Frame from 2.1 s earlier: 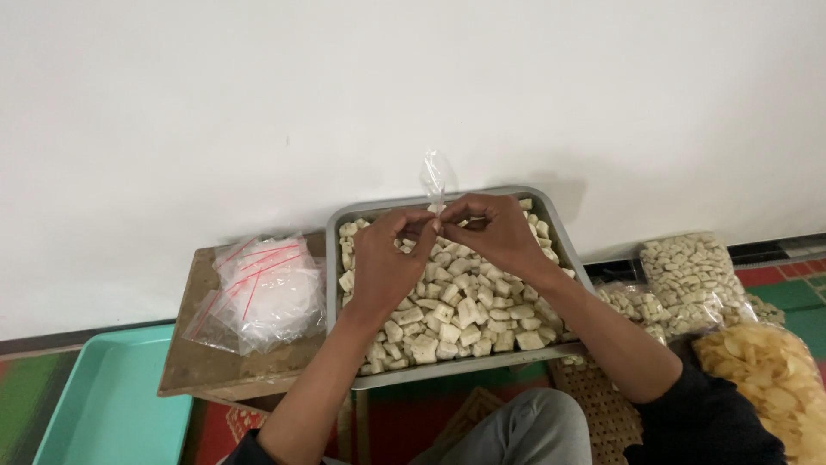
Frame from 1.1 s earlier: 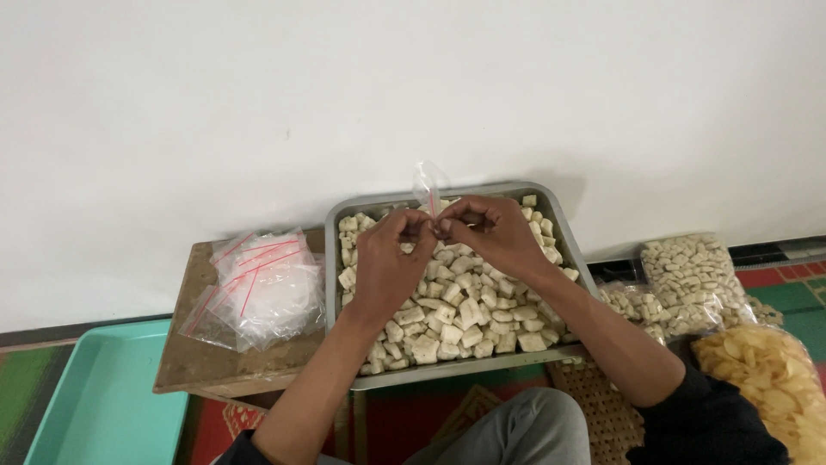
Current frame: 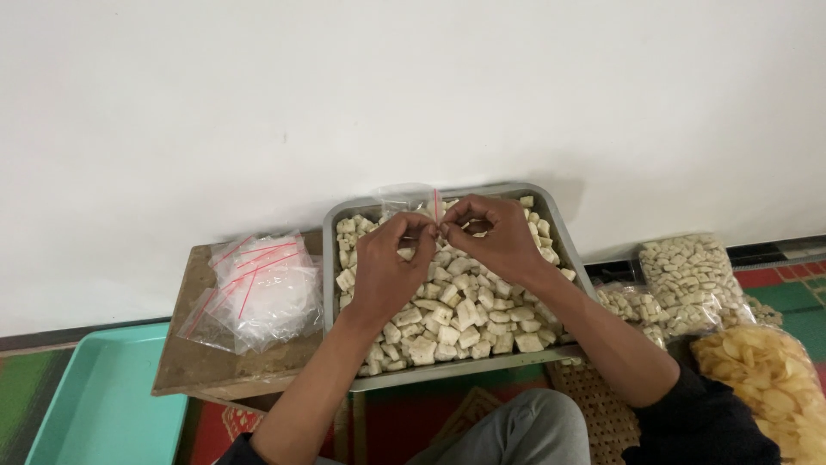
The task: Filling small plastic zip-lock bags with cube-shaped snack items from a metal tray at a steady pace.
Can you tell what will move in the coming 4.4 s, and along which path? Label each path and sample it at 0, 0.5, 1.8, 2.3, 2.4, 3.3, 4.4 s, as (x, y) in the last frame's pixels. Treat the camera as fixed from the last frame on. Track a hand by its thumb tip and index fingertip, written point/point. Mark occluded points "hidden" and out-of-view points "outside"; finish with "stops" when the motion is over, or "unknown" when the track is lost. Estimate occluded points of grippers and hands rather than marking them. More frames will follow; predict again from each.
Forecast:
small clear zip-lock bag with red strip: (413, 203) (421, 200) (412, 205) (408, 205) (405, 202) (412, 207) (420, 231)
left hand: (433, 226)/(434, 226) (432, 229)/(433, 228) (437, 231)/(434, 233) (429, 224)/(430, 221) (428, 222)/(429, 218) (432, 230)/(430, 231) (434, 227)/(426, 211)

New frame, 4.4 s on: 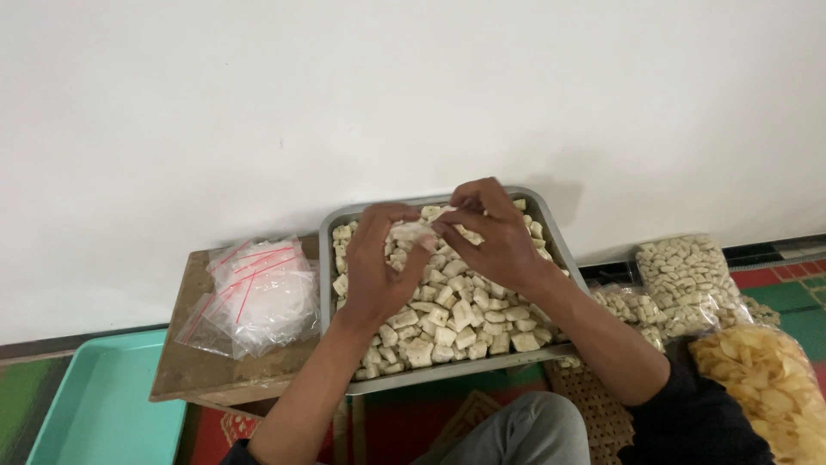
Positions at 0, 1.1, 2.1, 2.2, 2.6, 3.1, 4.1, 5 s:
small clear zip-lock bag with red strip: (414, 234) (428, 221) (436, 229) (432, 228) (420, 226) (417, 224) (422, 226) (425, 229)
left hand: (428, 230)/(419, 214) (396, 211)/(404, 203) (449, 248)/(437, 196) (446, 244)/(429, 198) (432, 237)/(413, 197) (439, 237)/(407, 197) (442, 241)/(413, 199) (443, 247)/(419, 207)
right hand: (441, 223)/(441, 219) (463, 192)/(455, 203) (447, 222)/(442, 205) (448, 220)/(436, 206) (441, 224)/(432, 213) (455, 256)/(449, 229) (467, 239)/(461, 229) (452, 223)/(445, 203)

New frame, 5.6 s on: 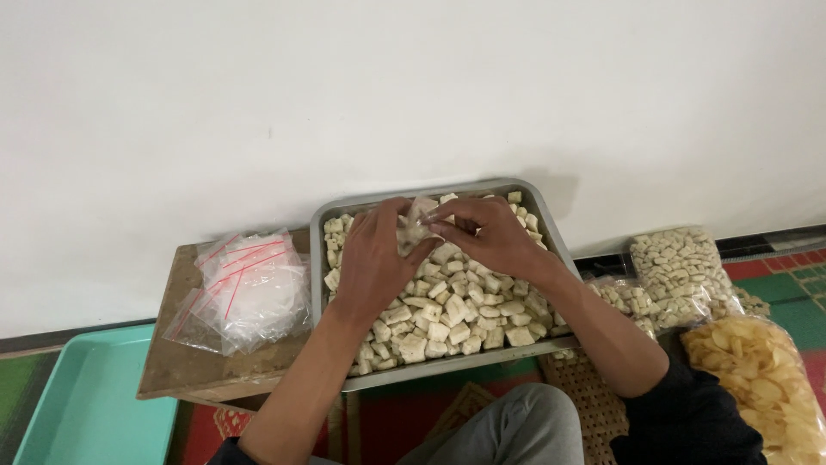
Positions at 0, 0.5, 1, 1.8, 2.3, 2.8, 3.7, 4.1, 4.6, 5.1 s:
handful of pale snack cubes: hidden hidden hidden hidden hidden (477, 201) (464, 213) hidden hidden hidden
left hand: (435, 235)/(409, 203) (437, 238)/(414, 194) (433, 224)/(401, 188) (430, 233)/(407, 189) (435, 234)/(410, 193) (435, 235)/(411, 193) (434, 237)/(416, 194) (432, 240)/(417, 195) (436, 247)/(414, 194) (435, 244)/(406, 183)
right hand: (440, 222)/(428, 215) (437, 218)/(424, 212) (514, 196)/(511, 191) (480, 217)/(473, 207) (472, 215)/(469, 203) (461, 208)/(459, 184) (447, 216)/(446, 197) (441, 210)/(425, 217) (431, 234)/(430, 223) (435, 227)/(423, 220)

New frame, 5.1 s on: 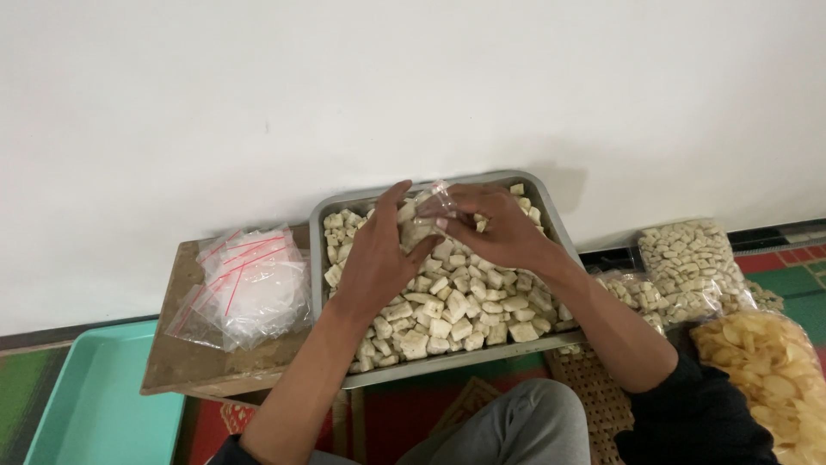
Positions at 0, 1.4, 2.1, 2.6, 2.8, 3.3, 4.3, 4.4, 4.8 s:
handful of pale snack cubes: hidden hidden hidden hidden hidden hidden (467, 203) (466, 202) (454, 214)
left hand: (436, 239)/(405, 177) (435, 243)/(415, 181) (433, 237)/(413, 182) (435, 231)/(416, 189) (428, 223)/(406, 184) (432, 227)/(407, 180) (440, 234)/(411, 186) (438, 234)/(411, 186) (439, 242)/(420, 192)
right hand: (436, 221)/(423, 214) (431, 235)/(422, 220) (433, 228)/(428, 221) (441, 212)/(430, 187) (457, 190)/(446, 174) (505, 203)/(509, 202) (451, 201)/(449, 188) (450, 201)/(447, 190) (439, 215)/(433, 208)

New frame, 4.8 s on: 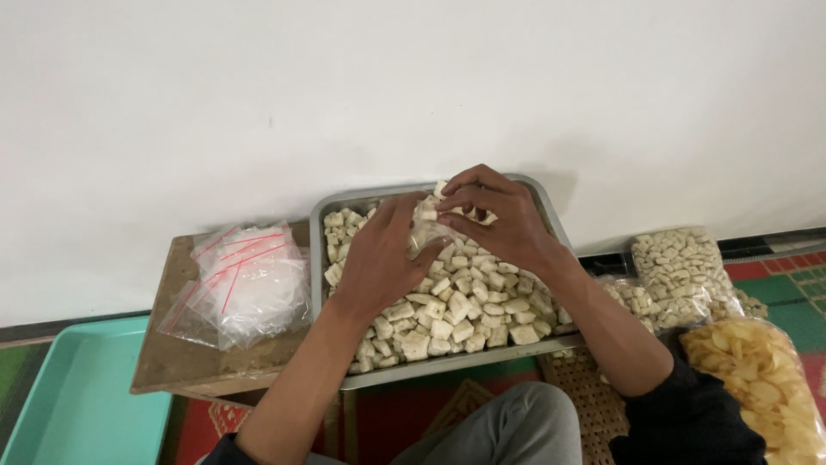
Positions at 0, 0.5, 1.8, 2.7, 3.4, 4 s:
right hand: (443, 214)/(437, 207) (449, 222)/(427, 218) (429, 229)/(423, 225) (438, 233)/(423, 221) (446, 211)/(442, 200) (434, 226)/(430, 209)

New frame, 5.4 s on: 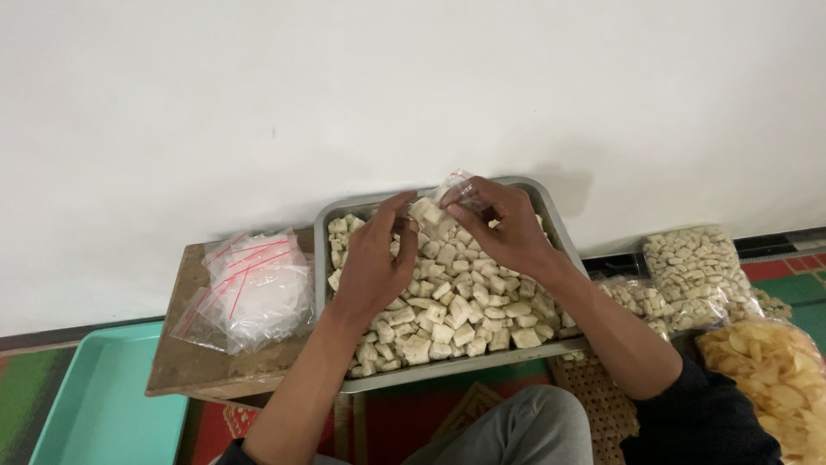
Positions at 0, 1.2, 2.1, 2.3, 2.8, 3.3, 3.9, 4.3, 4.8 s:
small clear zip-lock bag with red strip: (438, 209) (441, 213) (440, 206) (441, 207) (428, 219) (425, 225) (419, 213) (423, 226) (415, 223)
left hand: (411, 223)/(415, 186) (417, 219)/(423, 193) (424, 224)/(421, 200) (419, 225)/(422, 200) (436, 235)/(424, 194) (439, 241)/(420, 200) (417, 220)/(406, 191) (421, 234)/(401, 194) (423, 228)/(401, 215)
right hand: (449, 203)/(443, 198) (444, 220)/(447, 202) (452, 201)/(453, 198) (443, 212)/(445, 203) (438, 213)/(444, 208) (442, 216)/(440, 208) (477, 174)/(470, 176) (515, 209)/(509, 210) (504, 200)/(505, 192)

